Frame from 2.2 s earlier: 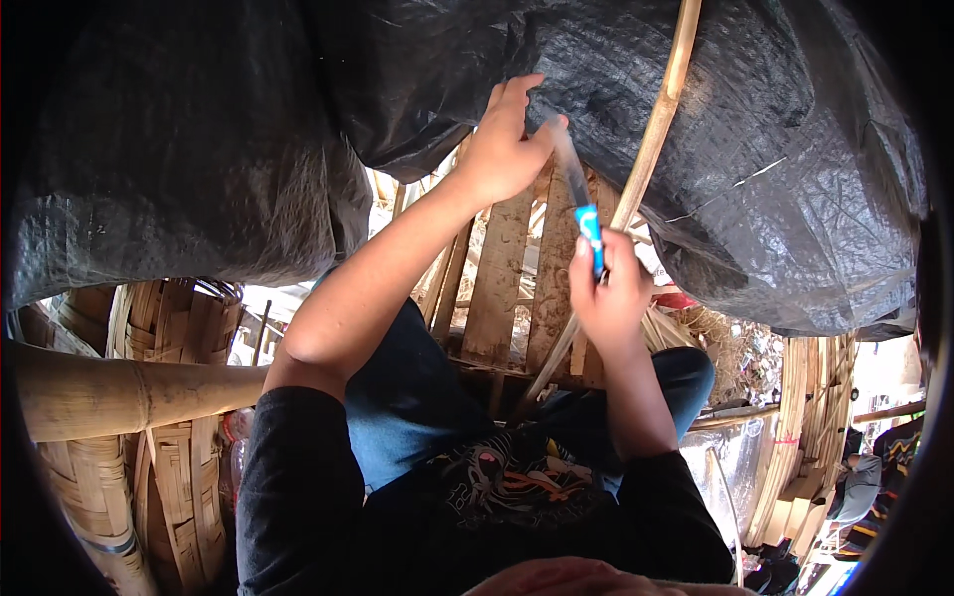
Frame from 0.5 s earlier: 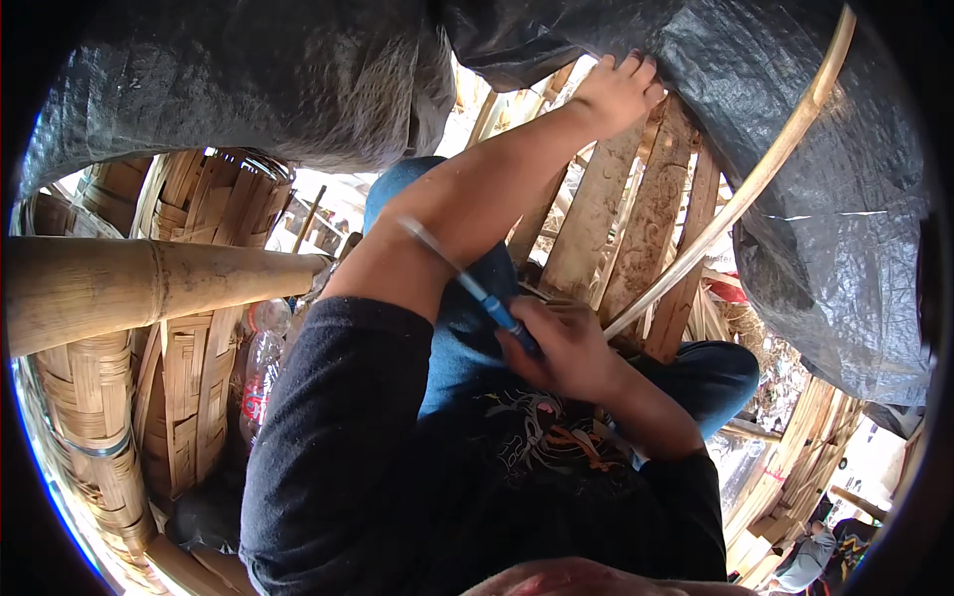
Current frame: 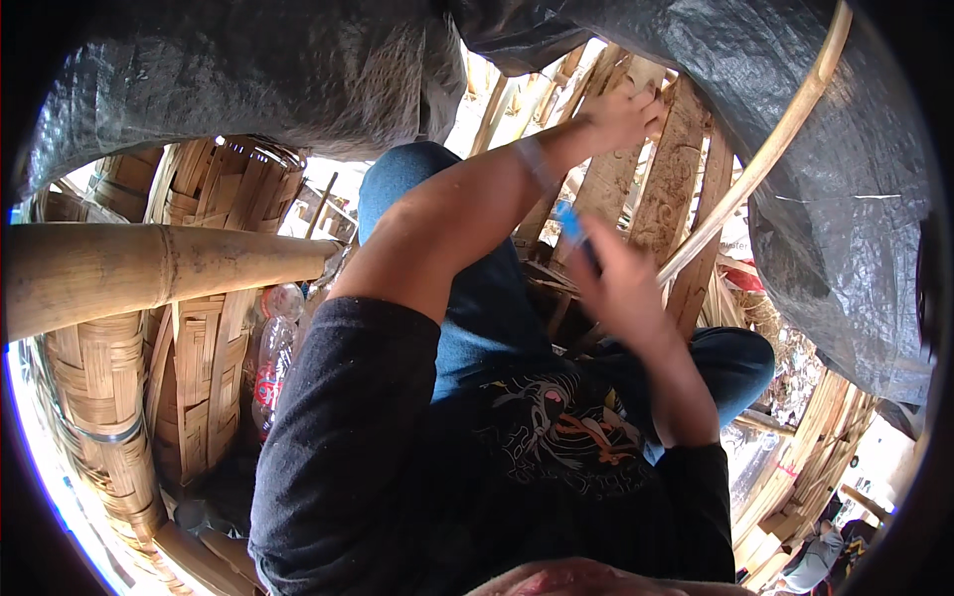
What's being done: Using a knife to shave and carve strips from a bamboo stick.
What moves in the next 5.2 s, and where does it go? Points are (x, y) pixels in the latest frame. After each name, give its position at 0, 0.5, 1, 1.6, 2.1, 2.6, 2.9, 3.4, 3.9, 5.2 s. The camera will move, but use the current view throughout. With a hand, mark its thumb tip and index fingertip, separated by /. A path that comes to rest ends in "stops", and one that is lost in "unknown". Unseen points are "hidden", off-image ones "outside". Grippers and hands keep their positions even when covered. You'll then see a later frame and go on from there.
knife with blue and black handle: (560, 209) (502, 334) (489, 397) (548, 291) (490, 325) (495, 388) (511, 417) (487, 441) (469, 460) (550, 208)
left hand: (638, 122)/(652, 109) (593, 123)/(604, 102) (556, 108)/(563, 87) (539, 124)/(551, 106) (526, 129)/(535, 111) (526, 125)/(532, 107) (527, 127)/(532, 109) (525, 126)/(520, 112) outside/(493, 11) (552, 59)/(533, 53)
right hand: (568, 255)/(575, 241) (547, 360)/(556, 341) (527, 408)/(538, 395) (566, 379)/(587, 369) (564, 356)/(590, 344) (572, 359)/(591, 354) (588, 413)/(601, 407) (528, 445)/(540, 419) (509, 427)/(511, 406) (534, 267)/(548, 266)

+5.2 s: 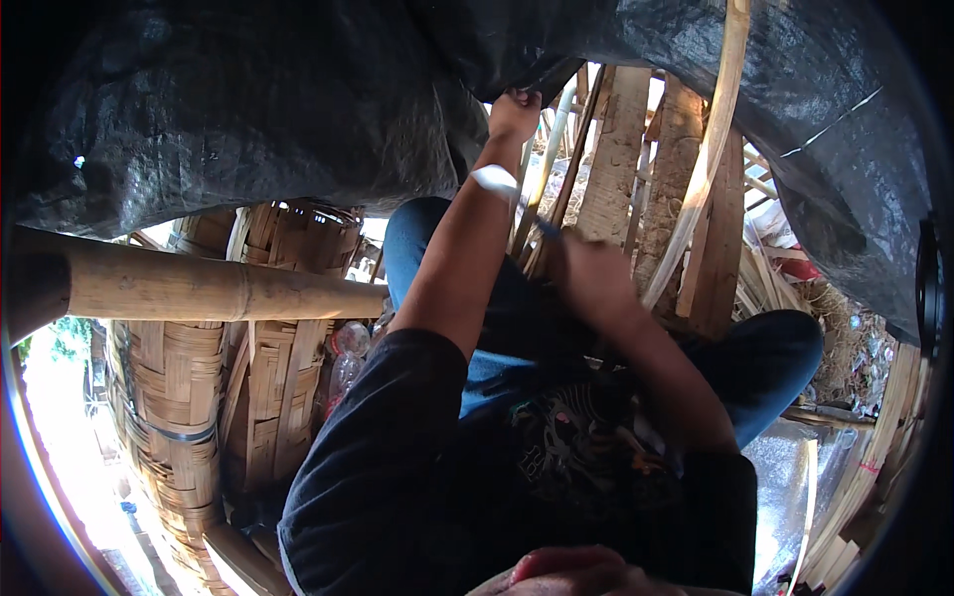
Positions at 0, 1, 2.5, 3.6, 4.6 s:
knife with blue and black handle: (534, 218) (504, 260) (715, 151) (774, 148) (738, 193)
left hand: (541, 93)/(526, 93) (546, 159)/(543, 148) (697, 137)/(690, 128) (646, 56)/(650, 77) (658, 78)/(653, 84)
right hand: (527, 269)/(545, 269) (542, 263)/(559, 271) (724, 155)/(728, 148) (782, 161)/(781, 162) (747, 201)/(766, 205)

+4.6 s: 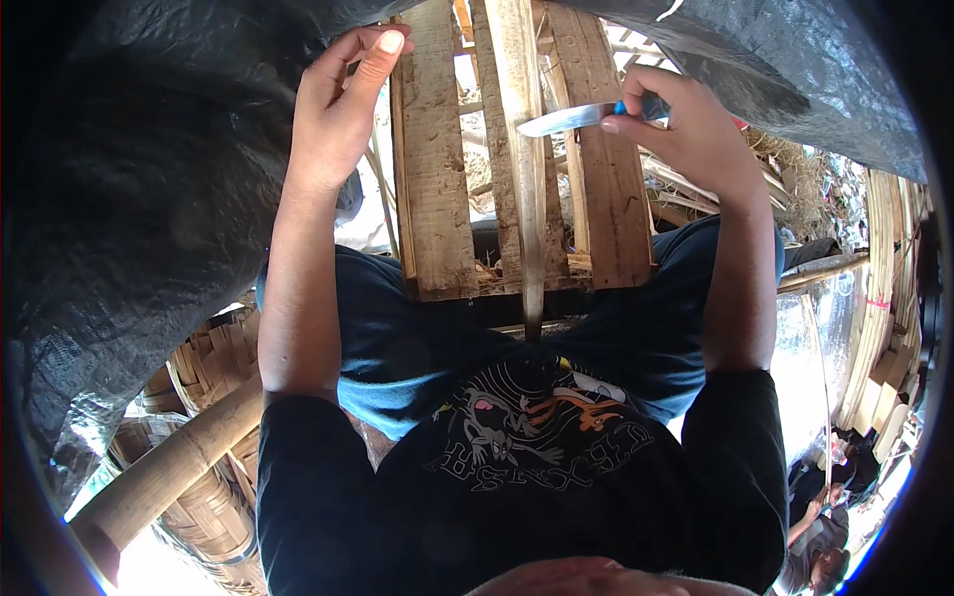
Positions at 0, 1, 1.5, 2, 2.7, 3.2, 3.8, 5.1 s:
knife with blue and black handle: (599, 113) (567, 108) (655, 20) (515, 92) (543, 83) (542, 90) (539, 86) (543, 101)
left hand: (396, 37)/(410, 39) (416, 38)/(420, 33) (382, 45)/(398, 49) (458, 90)/(451, 68) (499, 93)/(477, 91) (501, 96)/(478, 92) (493, 94)/(467, 90) (498, 113)/(472, 106)
right hand: (616, 120)/(646, 112) (572, 102)/(588, 92) (648, 38)/(674, 42) (530, 103)/(552, 81) (547, 95)/(572, 74) (545, 98)/(573, 80) (539, 98)/(569, 81) (540, 124)/(568, 105)

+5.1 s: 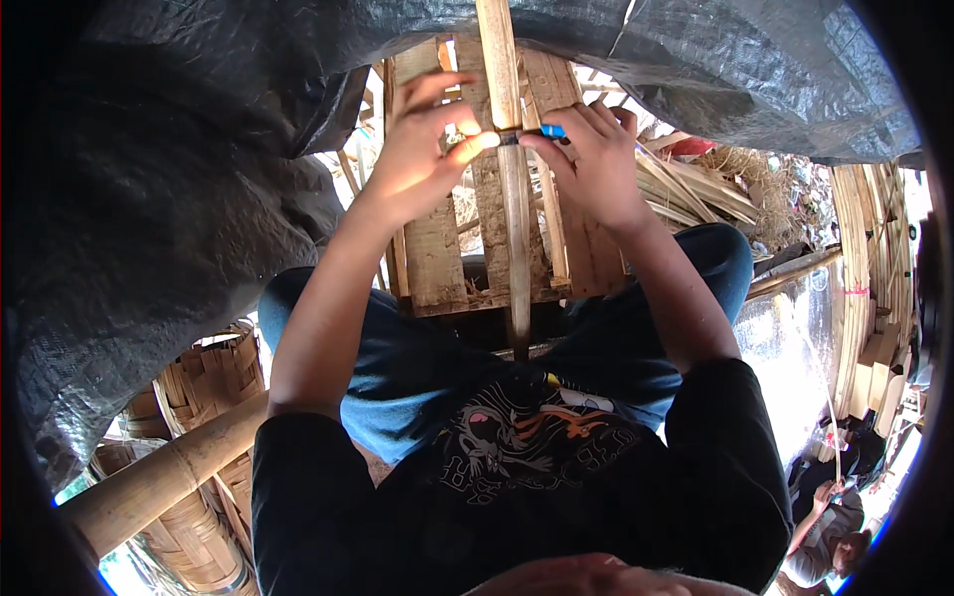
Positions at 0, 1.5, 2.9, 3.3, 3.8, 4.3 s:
knife with blue and black handle: (526, 136) (541, 98) (530, 83) (536, 104) (544, 114) (562, 86)
long split bamboo stick: (505, 107) (510, 102) (517, 119) (524, 121) stops
left hand: (490, 146)/(468, 141) (501, 135)/(500, 138) (505, 130)/(528, 151) (511, 129)/(523, 148) (514, 131)/(522, 151) (535, 175)/(524, 170)
right hand: (524, 155)/(547, 138) (546, 100)/(552, 95) (534, 90)/(546, 79) (537, 110)/(548, 99) (542, 114)/(550, 112) (561, 93)/(575, 94)

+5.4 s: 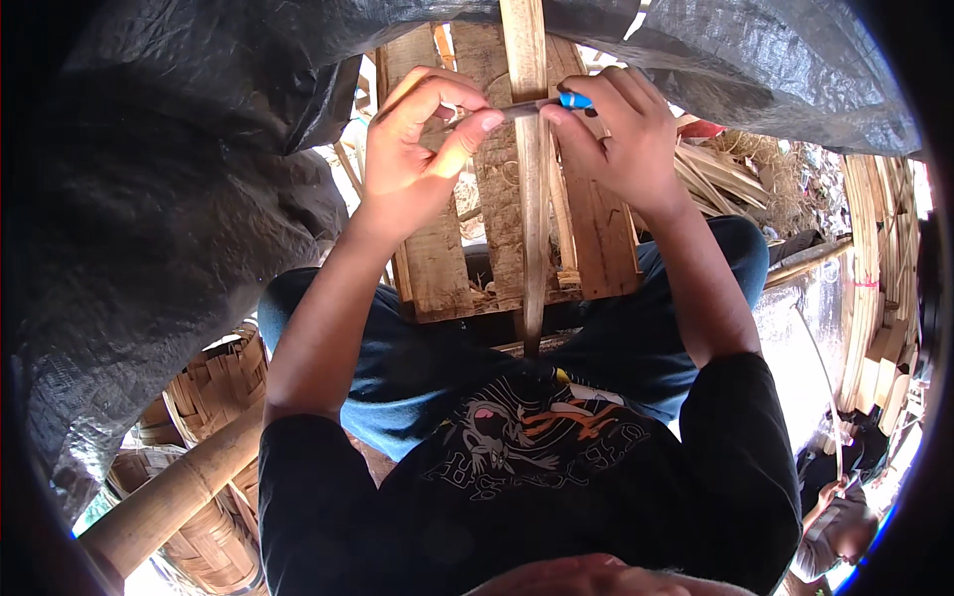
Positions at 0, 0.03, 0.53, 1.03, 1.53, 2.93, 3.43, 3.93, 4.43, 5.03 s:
knife with blue and black handle: (537, 106) (538, 103) (546, 105) (547, 114) (544, 116) (545, 126) outside outside outside outside
long split bamboo stick: (529, 97) (529, 97) (529, 97) (529, 97) (529, 97) (529, 97) (529, 97) (534, 12) stops
left hand: (495, 122)/(488, 114) (493, 120)/(486, 112) (497, 115)/(487, 110) (501, 122)/(486, 120) (499, 125)/(482, 124) (503, 135)/(491, 137) (502, 80)/(483, 56) (576, 174)/(568, 155) (564, 167)/(566, 159) (565, 164)/(560, 161)
right hand: (545, 115)/(571, 96) (548, 113)/(572, 94) (563, 113)/(578, 95) (558, 118)/(577, 97) (553, 124)/(572, 105) (558, 125)/(566, 115) outside outside outside outside

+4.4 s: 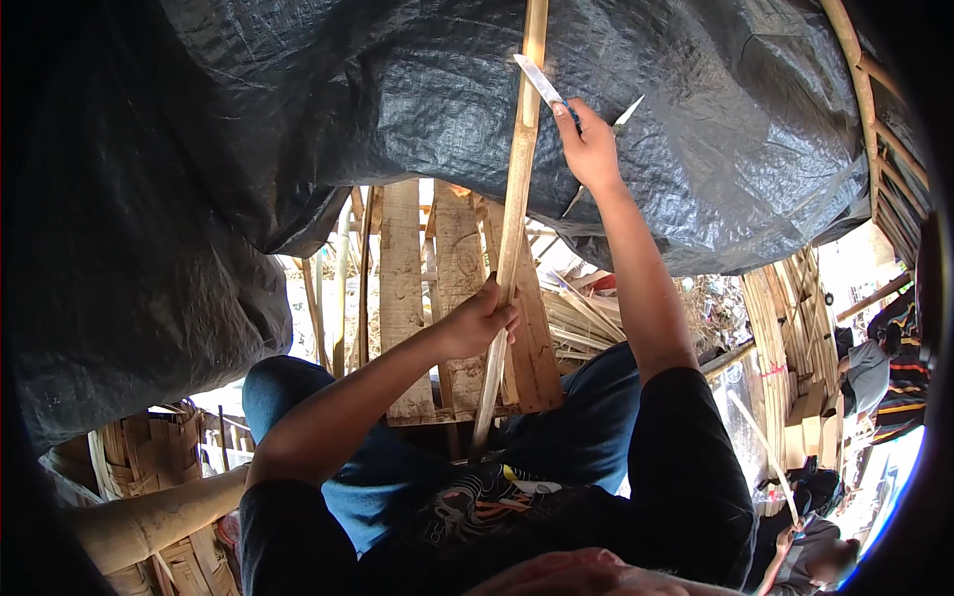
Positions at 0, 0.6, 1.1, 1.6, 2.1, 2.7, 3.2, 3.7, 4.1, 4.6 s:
knife with blue and black handle: (553, 97) (554, 100) (542, 131) (546, 132) (544, 173) (542, 172) (558, 51) (551, 112) (554, 40) (689, 280)
long split bamboo stick: (516, 194) (517, 198) (511, 201) (512, 202) (510, 208) (510, 211) (519, 201) (510, 201) (517, 194) (533, 213)
right hand: (556, 109)/(562, 111) (558, 109)/(565, 116) (547, 139)/(553, 142) (549, 141)/(560, 150) (547, 179)/(558, 187) (546, 178)/(559, 184) (561, 59)/(574, 66) (555, 120)/(565, 127) (557, 53)/(568, 55) (677, 293)/(667, 296)

